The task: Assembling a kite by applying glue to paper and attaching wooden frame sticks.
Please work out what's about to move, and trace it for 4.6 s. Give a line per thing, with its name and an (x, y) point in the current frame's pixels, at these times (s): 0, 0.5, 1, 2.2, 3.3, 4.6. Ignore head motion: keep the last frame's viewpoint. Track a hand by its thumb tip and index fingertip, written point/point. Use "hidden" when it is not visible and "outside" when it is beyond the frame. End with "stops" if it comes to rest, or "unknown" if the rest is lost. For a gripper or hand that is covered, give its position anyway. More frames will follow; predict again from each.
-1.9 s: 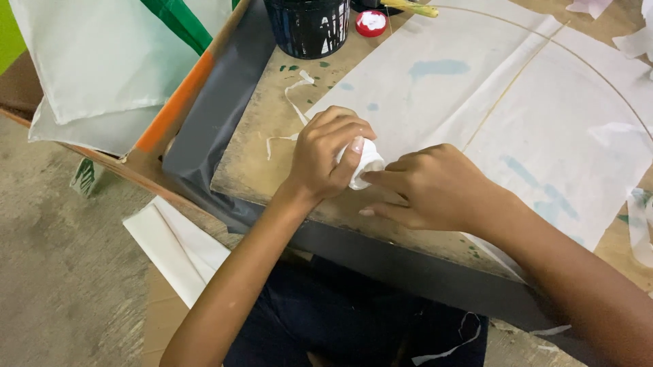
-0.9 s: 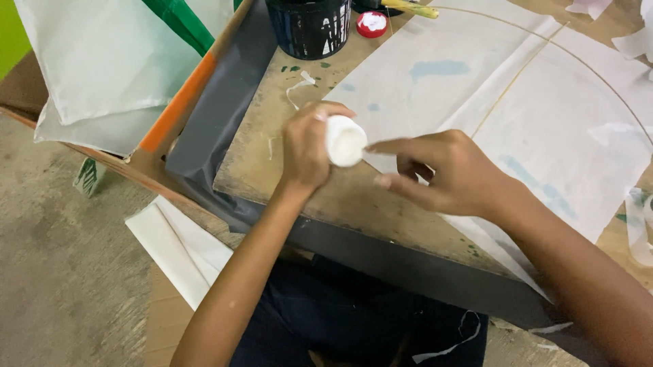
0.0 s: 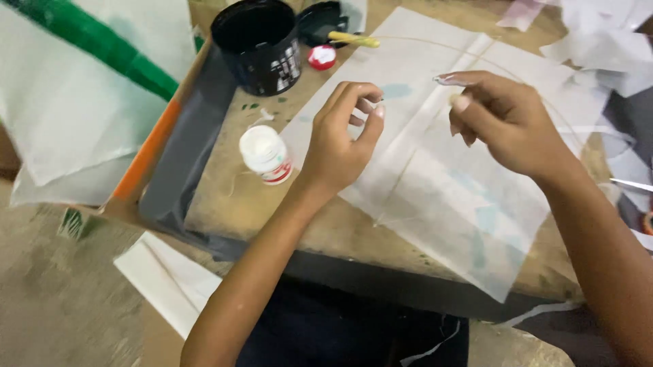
wooden stick kite frame: (423, 138) (433, 121) (429, 121) (433, 118) (435, 127) (434, 145)
left hand: (377, 111)/(382, 101) (418, 141)/(408, 142) (414, 159)/(406, 158) (403, 155)/(398, 161) (410, 157)/(405, 165) (431, 154)/(439, 147)
right hand: (457, 99)/(440, 85) (453, 153)/(430, 123) (442, 171)/(419, 145) (445, 151)/(428, 133) (466, 138)/(448, 113) (466, 155)/(421, 126)

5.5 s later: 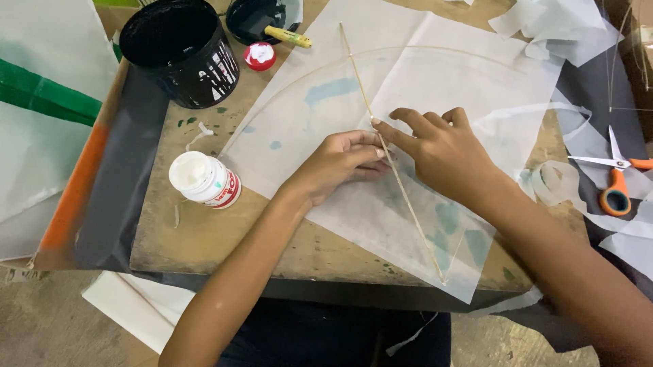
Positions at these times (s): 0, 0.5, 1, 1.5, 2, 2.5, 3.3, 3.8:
wooden stick kite frame: (383, 141) (384, 138) (367, 128) (362, 137) (365, 144) (366, 149) (366, 154) (370, 156)
left hand: (385, 154)/(392, 145) (379, 151)/(391, 130) (351, 118)/(367, 108) (346, 114)/(354, 102) (350, 114)/(365, 112) (351, 115)/(366, 115) (352, 114)/(370, 121) (358, 120)/(374, 127)
right hand: (419, 139)/(378, 128) (425, 143)/(382, 134) (421, 156)/(379, 151) (422, 174)/(381, 176) (411, 143)/(381, 156) (407, 143)/(378, 161) (398, 151)/(376, 174) (407, 143)/(381, 168)

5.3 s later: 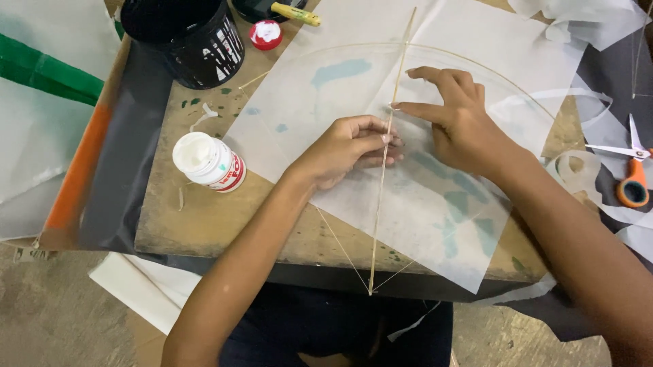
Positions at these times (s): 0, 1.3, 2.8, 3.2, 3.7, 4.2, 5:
white glue jar with red label: (209, 162) (209, 162) (208, 164) (237, 160) (250, 163) (253, 165) (259, 172)
left hand: (390, 137)/(396, 138) (384, 114)/(387, 106) (171, 131)/(214, 125) (228, 142)/(256, 110) (243, 157)/(267, 119) (242, 156)/(262, 117) (253, 166)/(273, 128)
right hand: (442, 114)/(393, 113) (462, 97)/(419, 80) (220, 195)/(190, 163) (273, 200)/(264, 178) (287, 205)/(281, 174) (284, 214)/(274, 179) (296, 219)/(283, 186)

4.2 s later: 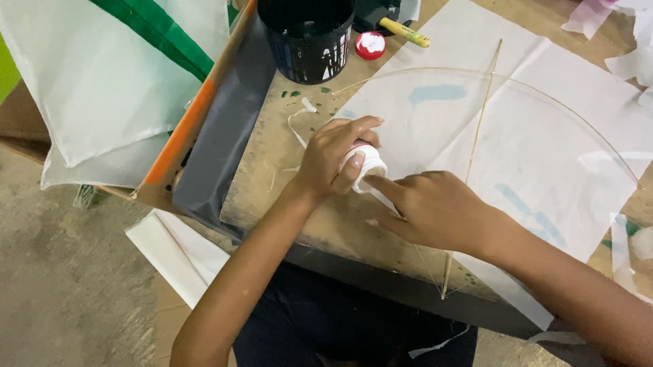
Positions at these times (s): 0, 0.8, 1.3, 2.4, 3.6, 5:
white glue jar with red label: (363, 166) (366, 174) (364, 174) (358, 172) (335, 144) (326, 135)
left hand: (362, 156)/(383, 124) (370, 167)/(388, 136) (370, 166)/(385, 135) (360, 161)/(377, 132) (306, 125)/(333, 105) (470, 160)/(454, 157)
right hand: (383, 217)/(374, 183) (390, 224)/(379, 190) (391, 230)/(382, 197) (372, 224)/(369, 188) (369, 206)/(360, 178) (514, 166)/(491, 141)

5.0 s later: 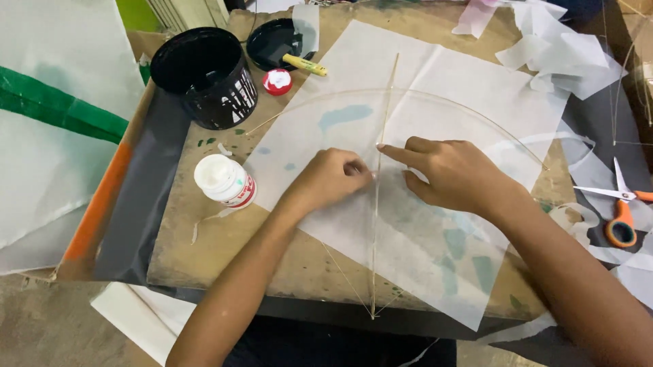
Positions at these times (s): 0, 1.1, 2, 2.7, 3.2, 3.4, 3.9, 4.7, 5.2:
left hand: (374, 177)/(365, 174) (373, 183)/(367, 194) (371, 177)/(364, 186) (369, 175)/(365, 185) (370, 180)/(365, 192) (371, 181)/(366, 194) (373, 185)/(368, 197) (398, 181)/(376, 175) (364, 137)/(359, 143)
right hand: (412, 176)/(388, 155) (410, 167)/(379, 147) (398, 169)/(384, 165) (405, 168)/(383, 165) (416, 163)/(381, 153) (423, 151)/(389, 137) (421, 151)/(387, 145) (435, 133)/(406, 111) (413, 129)/(397, 104)

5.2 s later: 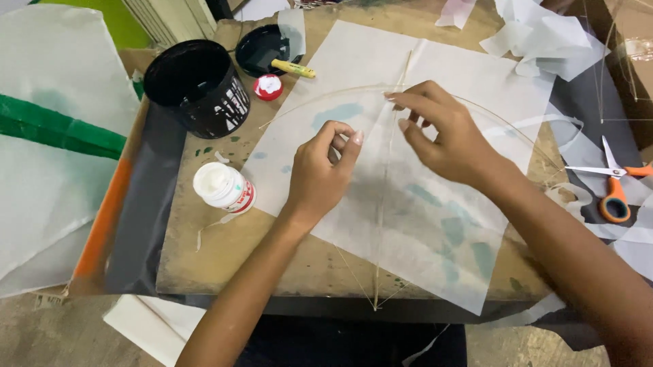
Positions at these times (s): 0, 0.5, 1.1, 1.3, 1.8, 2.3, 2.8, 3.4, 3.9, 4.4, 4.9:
white glue jar with red label: (225, 188) (222, 190) (220, 193) (234, 188) (258, 200) (264, 200) (268, 206) stops
left hand: (358, 134)/(354, 141) (237, 153)/(238, 153) (180, 167)/(198, 164) (190, 165)/(230, 153) (242, 189)/(260, 161) (256, 193)/(255, 159) (254, 200)/(261, 166) (253, 204)/(258, 169) stops
right hand: (405, 122)/(387, 99) (300, 167)/(266, 144) (234, 211)/(217, 188) (255, 212)/(241, 193) (287, 224)/(279, 211) (301, 236)/(282, 211) (291, 241)/(281, 212) (288, 243)/(284, 217) (288, 250)/(286, 222) (287, 247)/(284, 221) (288, 249)/(280, 220)

